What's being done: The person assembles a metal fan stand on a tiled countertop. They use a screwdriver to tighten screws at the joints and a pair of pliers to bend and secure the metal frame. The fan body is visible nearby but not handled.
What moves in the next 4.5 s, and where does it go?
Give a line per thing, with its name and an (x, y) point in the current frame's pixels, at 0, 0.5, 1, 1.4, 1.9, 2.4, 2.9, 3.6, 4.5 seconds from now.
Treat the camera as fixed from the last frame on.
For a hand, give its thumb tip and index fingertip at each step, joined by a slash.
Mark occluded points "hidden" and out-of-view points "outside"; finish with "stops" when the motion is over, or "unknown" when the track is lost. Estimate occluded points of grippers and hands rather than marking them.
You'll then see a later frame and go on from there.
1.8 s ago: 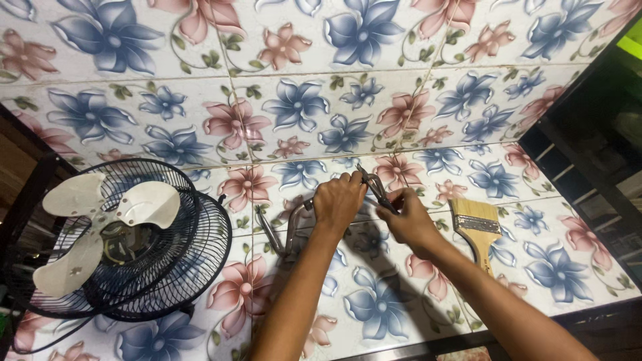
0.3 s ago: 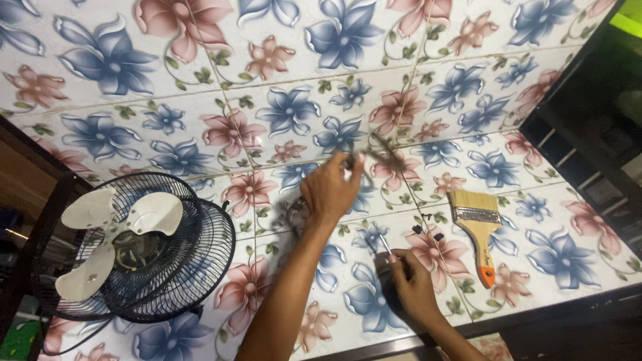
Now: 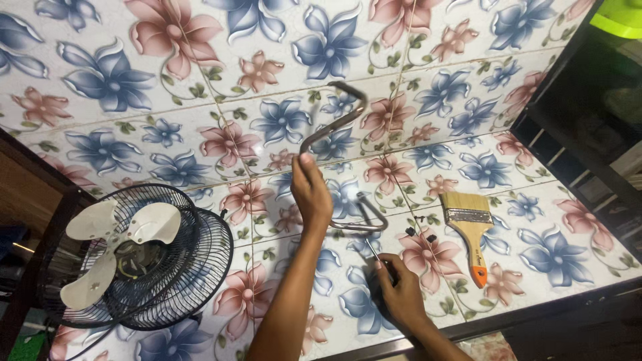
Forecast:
bent metal fan stand: (326, 175) (332, 222) (335, 220) (343, 224) (347, 226) stops
black-handled screwdriver: (382, 264) (384, 265) (382, 260) (384, 262) (419, 265) (421, 258) (412, 256) (406, 256) (401, 255)
small black plastic knob: (410, 232) (410, 232) (410, 232) (410, 232) (410, 232) (410, 230) (358, 223) (274, 212) (289, 207)
left hand: (305, 156)/(317, 167) (285, 206)/(301, 207) (306, 213)/(301, 212) (322, 224)/(306, 226) (344, 253)/(326, 251) (409, 240)/(413, 229) (336, 222)/(333, 214) (286, 205)/(280, 196) (294, 212)/(283, 206)
right hand: (378, 265)/(377, 261) (378, 263)/(378, 260) (379, 261)/(378, 258) (380, 261)/(380, 257) (412, 254)/(410, 250) (417, 254)/(416, 250) (406, 253)/(407, 250) (399, 253)/(401, 253) (394, 254)/(396, 253)

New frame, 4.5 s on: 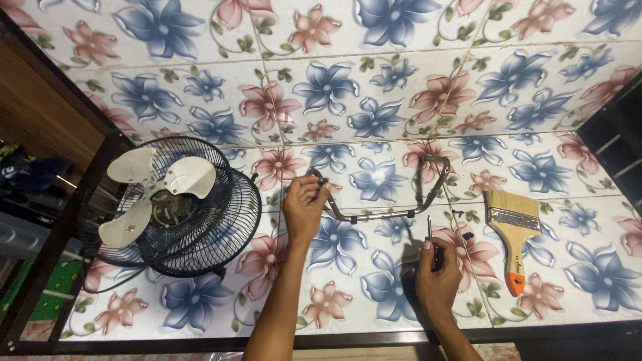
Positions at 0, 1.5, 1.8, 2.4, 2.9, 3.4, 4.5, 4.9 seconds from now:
black-handled screwdriver: (433, 247) (395, 255) (358, 222) (342, 201) (372, 233) (377, 255) stops
small black plastic knob: (322, 182) (322, 190) (320, 190) (317, 193) (308, 192) (312, 194) (309, 184) (320, 187)
left hand: (328, 187)/(317, 178) (328, 195)/(323, 186) (325, 194)/(322, 186) (325, 196)/(321, 185) (315, 192)/(313, 182) (317, 193)/(315, 186) (314, 189)/(312, 177) (320, 196)/(322, 176)
right hand: (426, 244)/(427, 244) (386, 251)/(391, 244) (352, 226)/(356, 216) (341, 207)/(338, 195) (363, 235)/(363, 225) (372, 257)/(372, 245) stops

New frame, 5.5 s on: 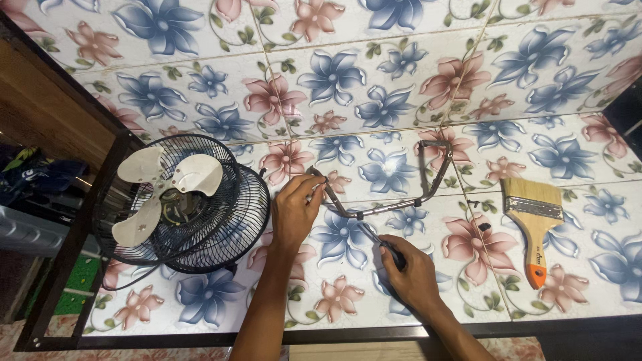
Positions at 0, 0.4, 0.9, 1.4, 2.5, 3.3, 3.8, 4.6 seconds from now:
black-handled screwdriver: (388, 249) (388, 250) (390, 245) (341, 201) (341, 194) stops
small black plastic knob: (317, 187) (310, 188) (301, 189) (299, 189) hidden (316, 174) (321, 172) hidden
left hand: (323, 187)/(321, 178) (324, 189)/(323, 181) (314, 181)/(312, 174) (314, 179)/(314, 173) (320, 173)/(321, 167) (324, 173)/(321, 169) (316, 175)/(312, 168) (312, 177)/(319, 166)
right hand: (382, 249)/(383, 238) (382, 251)/(384, 239) (386, 247)/(387, 237) (333, 204)/(338, 194) (332, 194)/(335, 188) stops

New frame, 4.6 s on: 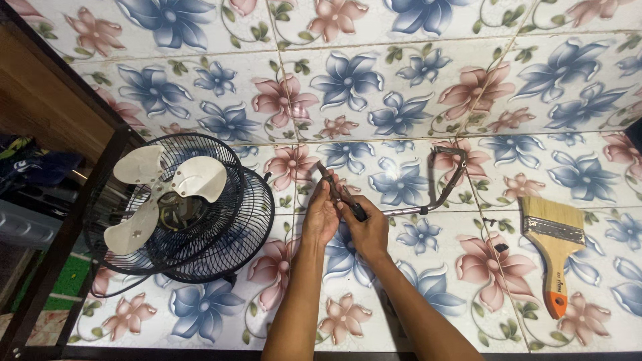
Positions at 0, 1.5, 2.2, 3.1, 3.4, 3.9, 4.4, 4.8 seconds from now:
black-handled screwdriver: (351, 204) (351, 166) (361, 167) (356, 169) stops
left hand: (322, 185)/(330, 173) (326, 182)/(331, 175) (337, 182)/(340, 176) stops
right hand: (340, 205)/(343, 202) (357, 168)/(354, 157) (371, 173)/(358, 166) (363, 174)/(354, 167) (362, 178)/(347, 171) (360, 179)/(345, 177) (350, 175)/(362, 162) (348, 169)/(360, 155)

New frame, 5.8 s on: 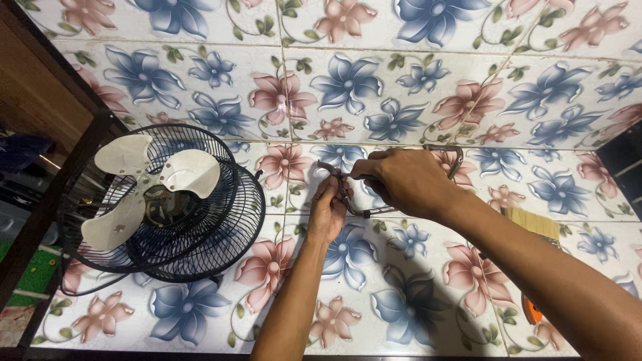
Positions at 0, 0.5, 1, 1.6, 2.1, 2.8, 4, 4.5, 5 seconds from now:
bent metal fan stand: (392, 208) (392, 208) (392, 208) (393, 207) (391, 207) (381, 205) stops
black-handled screwdriver: (365, 176) (371, 172) (370, 175) (371, 171) (365, 179) (363, 173) (348, 167) stops
left hand: (332, 181)/(337, 174) (331, 180)/(338, 174) (331, 180)/(338, 175) (331, 180)/(337, 174) (330, 180)/(337, 173) (315, 176)/(322, 167) (312, 174)/(320, 165) (314, 175)/(321, 167) (316, 175)/(325, 171)
right hand: (365, 183)/(355, 175) (381, 183)/(365, 169) (371, 184)/(360, 173) (371, 180)/(362, 169) (364, 186)/(351, 180) (363, 183)/(362, 167) (348, 176)/(346, 164) (347, 178)/(334, 166) (355, 178)/(341, 165)

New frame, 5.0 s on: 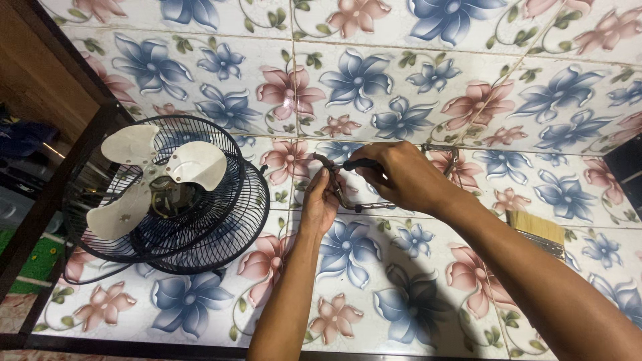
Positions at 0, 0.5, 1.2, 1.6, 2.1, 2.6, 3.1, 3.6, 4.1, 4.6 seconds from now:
black-handled screwdriver: (358, 163) (364, 161) (355, 162) (361, 167) (359, 177) (353, 171) (355, 171) (358, 174) (350, 168) (355, 171)
right hand: (367, 176)/(353, 162) (362, 163)/(366, 159) (339, 162)/(363, 170) (356, 168)/(370, 155) (358, 188)/(371, 176) (348, 170)/(363, 167) (353, 175)/(363, 162) (355, 186)/(370, 162) (344, 171)/(361, 171) (361, 174)/(365, 157)

